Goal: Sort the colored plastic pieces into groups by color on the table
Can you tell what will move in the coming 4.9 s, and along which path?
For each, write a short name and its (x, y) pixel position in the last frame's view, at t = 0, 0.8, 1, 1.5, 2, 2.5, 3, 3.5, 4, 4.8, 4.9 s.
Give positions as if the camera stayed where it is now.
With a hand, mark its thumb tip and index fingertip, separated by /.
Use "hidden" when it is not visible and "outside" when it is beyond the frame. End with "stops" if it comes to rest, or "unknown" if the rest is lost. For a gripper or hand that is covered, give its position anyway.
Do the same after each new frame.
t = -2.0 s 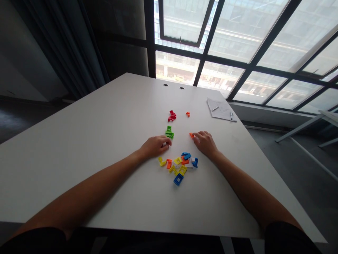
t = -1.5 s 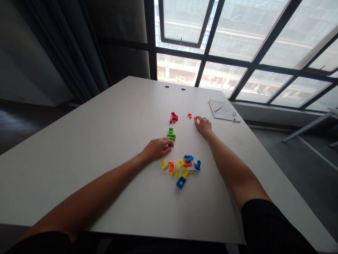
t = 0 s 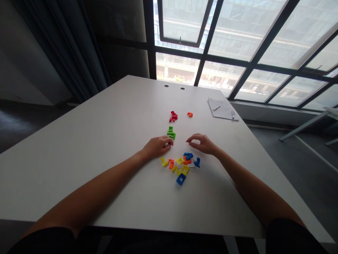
orange plastic piece: (187, 162) (187, 159) (186, 156) (196, 131) (193, 131) (192, 118) (190, 118) (190, 118) (190, 118) hidden hidden
orange plastic piece: (171, 164) (171, 164) (171, 164) (171, 164) (171, 164) (171, 164) (171, 164) (171, 165) (173, 161) (191, 122) (190, 120)
right hand: (189, 145)/(186, 144) (189, 163)/(183, 159) (187, 160)/(183, 159) (197, 133)/(196, 130) (196, 136)/(194, 131) (192, 123)/(193, 118) (182, 138)/(178, 137) (178, 157)/(169, 162) (179, 158)/(175, 160) (193, 124)/(193, 124) (193, 122)/(192, 122)

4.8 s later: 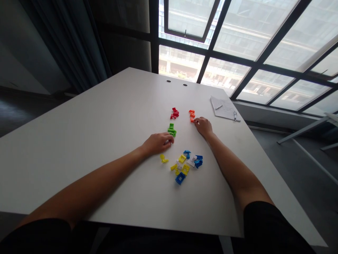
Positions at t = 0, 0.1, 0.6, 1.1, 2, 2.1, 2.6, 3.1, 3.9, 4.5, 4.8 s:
small blue plastic piece: (187, 153) (187, 153) (187, 153) (187, 153) (187, 151) (189, 149) (202, 137) stops
blue plastic piece: (199, 162) (199, 162) (199, 162) (199, 162) (199, 162) (199, 162) (199, 162) (199, 162) (203, 156) (204, 144) (203, 143)
right hand: (195, 122)/(194, 122) (194, 120)/(193, 120) (194, 122)/(192, 120) (193, 135)/(189, 132) (197, 149)/(186, 153) (197, 148)/(188, 150) (205, 138)/(201, 137) (207, 136)/(202, 134) (204, 155)/(202, 152) (205, 143)/(202, 140) (205, 142)/(203, 138)

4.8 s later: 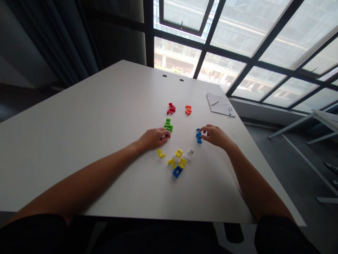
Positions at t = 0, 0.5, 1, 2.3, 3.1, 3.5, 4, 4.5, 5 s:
small blue plastic piece: (199, 131) (199, 133) (202, 124) (202, 110) (202, 110) (202, 110) hidden hidden hidden
blue plastic piece: (199, 138) (200, 136) (202, 127) (201, 113) (201, 113) (201, 113) hidden hidden hidden
square blue plastic piece: (177, 171) (177, 171) (177, 171) (177, 171) (202, 119) (205, 115) stops
right hand: (201, 137)/(199, 133) (200, 141)/(196, 132) (201, 129)/(200, 123) (180, 175)/(175, 170) (201, 122)/(202, 120) (204, 118)/(206, 118) (205, 116)/(207, 114) (189, 141)/(186, 142) (188, 160)/(188, 144)

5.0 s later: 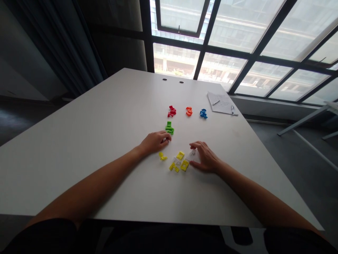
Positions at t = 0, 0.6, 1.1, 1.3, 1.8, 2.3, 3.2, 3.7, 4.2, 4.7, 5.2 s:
white plastic piece: (193, 152) (204, 137) (211, 123) (209, 121) (207, 123) (204, 124) stops
white plastic piece: (177, 162) (177, 162) (177, 162) (177, 162) (177, 162) (177, 162) (177, 162) (177, 146) (206, 125) (205, 127) hidden
right hand: (190, 162)/(189, 146) (203, 137)/(204, 134) (209, 123)/(210, 119) (208, 122)/(209, 117) (208, 125)/(208, 123) (210, 124)/(210, 119) (180, 152)/(177, 149) (177, 151)/(175, 144) (206, 122)/(211, 123) (205, 123)/(211, 122) (197, 136)/(196, 134)

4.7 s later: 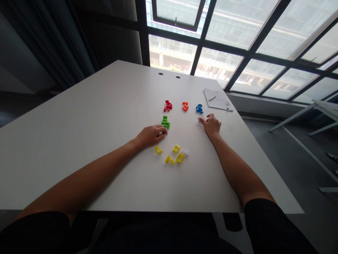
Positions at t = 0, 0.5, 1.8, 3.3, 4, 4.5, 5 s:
white plastic piece: (185, 152) (185, 152) (202, 125) stops
yellow plastic piece: (176, 149) (176, 149) (176, 149) (175, 145) (185, 119) stops
right hand: (201, 118)/(207, 117) (192, 131)/(191, 129) (204, 127)/(204, 126) (179, 145)/(176, 143) (186, 120)/(189, 117) (163, 147)/(164, 145) (161, 153)/(160, 150)

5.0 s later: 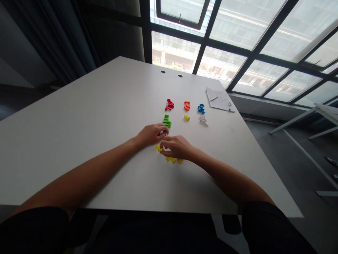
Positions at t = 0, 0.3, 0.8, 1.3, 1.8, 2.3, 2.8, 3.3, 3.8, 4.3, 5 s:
yellow plastic piece: (159, 148) (173, 121) (188, 121) (189, 119) (189, 119) (189, 119) hidden hidden hidden hidden hidden
yellow plastic piece: (170, 159) (170, 159) (170, 159) (170, 159) (170, 159) (170, 159) (179, 129) (187, 123) (186, 121) (187, 120) (189, 119)
right hand: (162, 152)/(161, 149) (175, 124)/(176, 123) (188, 121)/(190, 121) (190, 121)/(191, 122) (186, 126)/(185, 126) (174, 165)/(169, 157) (181, 128)/(179, 127) (188, 124)/(191, 125) (189, 125)/(190, 125) (188, 123)/(189, 123) (189, 122)/(191, 122)

